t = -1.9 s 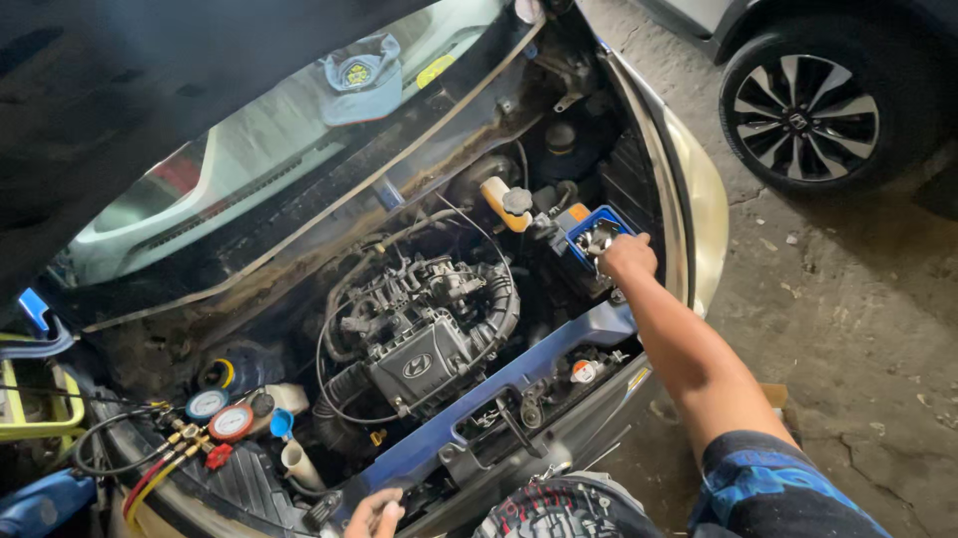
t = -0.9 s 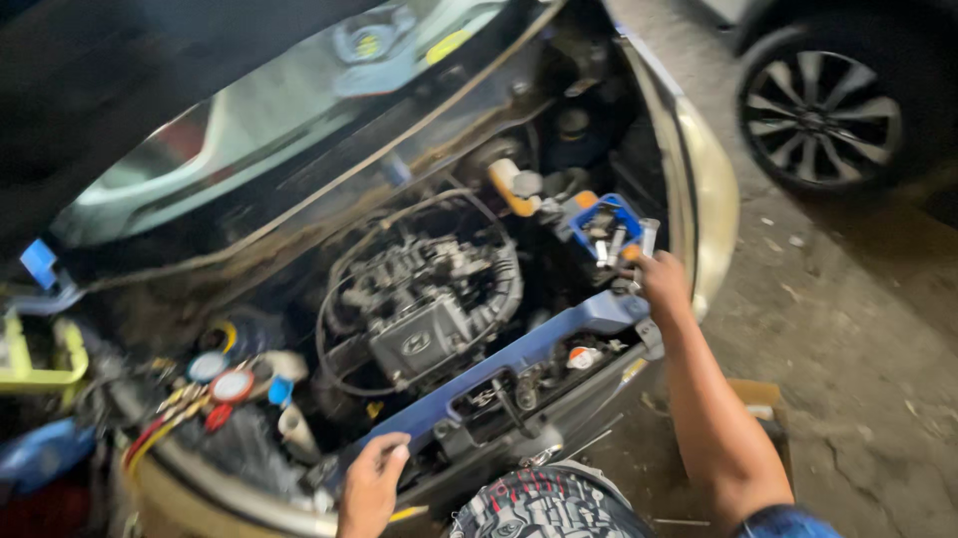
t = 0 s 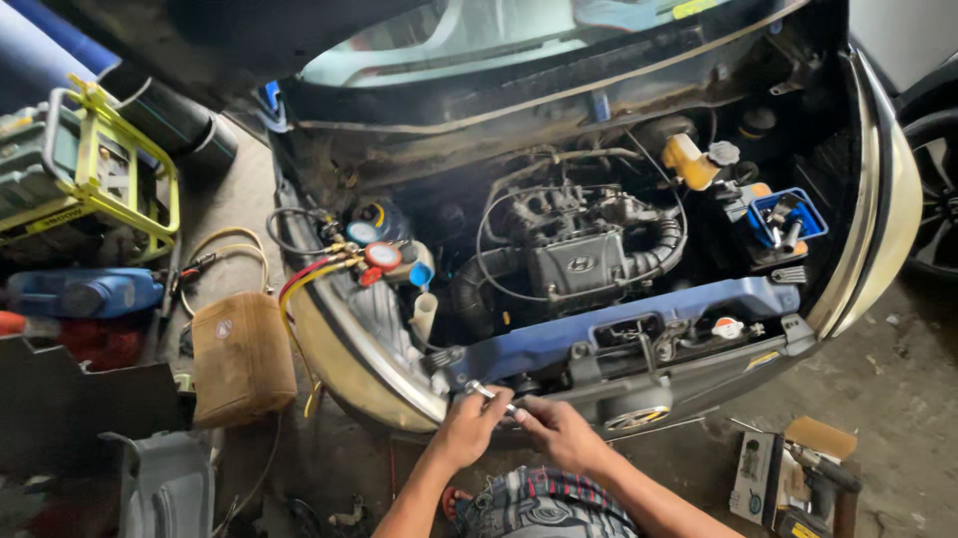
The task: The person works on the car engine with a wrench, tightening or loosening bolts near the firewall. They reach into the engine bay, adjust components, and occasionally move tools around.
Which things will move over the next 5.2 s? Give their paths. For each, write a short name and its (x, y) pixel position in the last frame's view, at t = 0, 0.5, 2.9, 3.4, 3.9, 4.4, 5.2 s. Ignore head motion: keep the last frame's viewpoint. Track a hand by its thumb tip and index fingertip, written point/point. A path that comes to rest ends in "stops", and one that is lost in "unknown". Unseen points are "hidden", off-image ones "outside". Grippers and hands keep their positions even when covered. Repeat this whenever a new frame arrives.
silver socket wrench: (495, 399) (493, 406) hidden (500, 174) hidden hidden (510, 184)
left hand: (507, 394)/(509, 394) (440, 415)/(447, 412) unknown

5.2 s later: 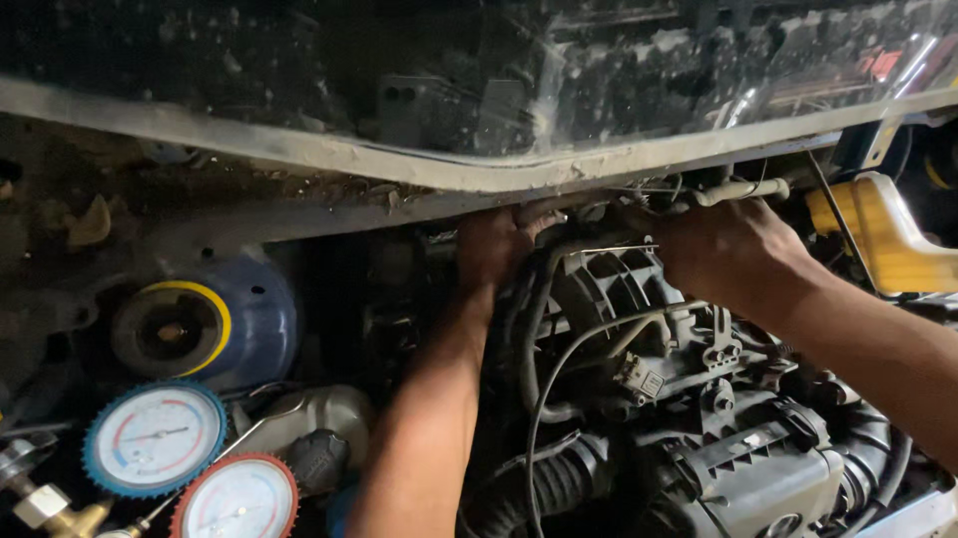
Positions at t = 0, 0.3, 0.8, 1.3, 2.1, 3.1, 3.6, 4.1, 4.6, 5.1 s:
silver socket wrench: (626, 248) (640, 246) (636, 179) (648, 155) (663, 163) (674, 181) (690, 148) (704, 281) (609, 266) (551, 273)
left hand: (557, 222)/(523, 198) (551, 226)/(534, 216) (542, 228)/(513, 215) (559, 215)/(525, 203) (557, 218)/(534, 188) (589, 221)/(555, 168) (574, 220)/(556, 190) (544, 240)/(518, 194) (531, 212)/(502, 173) (526, 203)/(508, 180)
right hand: (679, 240)/(610, 194) (680, 225)/(645, 204) (625, 205)/(693, 212) (618, 187)/(681, 181) (644, 185)/(675, 180) (638, 199)/(654, 190) (677, 203)/(687, 187) (707, 314)/(719, 295) (636, 315)/(637, 318) (522, 326)/(523, 324)

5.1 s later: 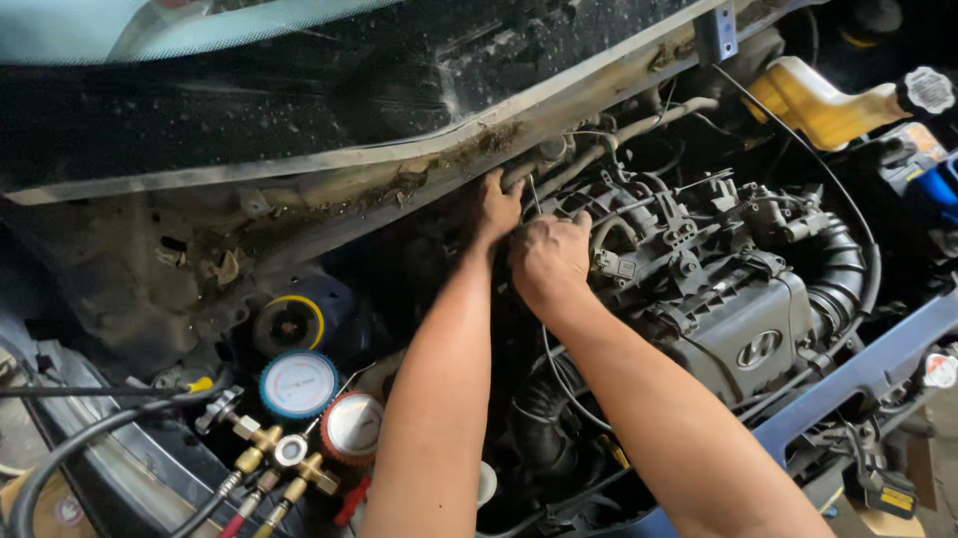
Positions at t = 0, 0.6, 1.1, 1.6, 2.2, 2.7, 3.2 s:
silver socket wrench: (537, 202) hidden hidden hidden hidden (514, 190) hidden
left hand: (522, 178)/(505, 166) (522, 179)/(507, 168) (523, 172)/(511, 163) (521, 172)/(513, 162) (552, 180)/(519, 165) (530, 181)/(487, 160) (507, 195)/(489, 185)
right hand: (528, 243)/(531, 245) (534, 222)/(540, 231) (524, 226)/(531, 224) (537, 204)/(544, 206) (550, 203)/(556, 204) (556, 264)/(550, 221) (589, 300)/(567, 269)

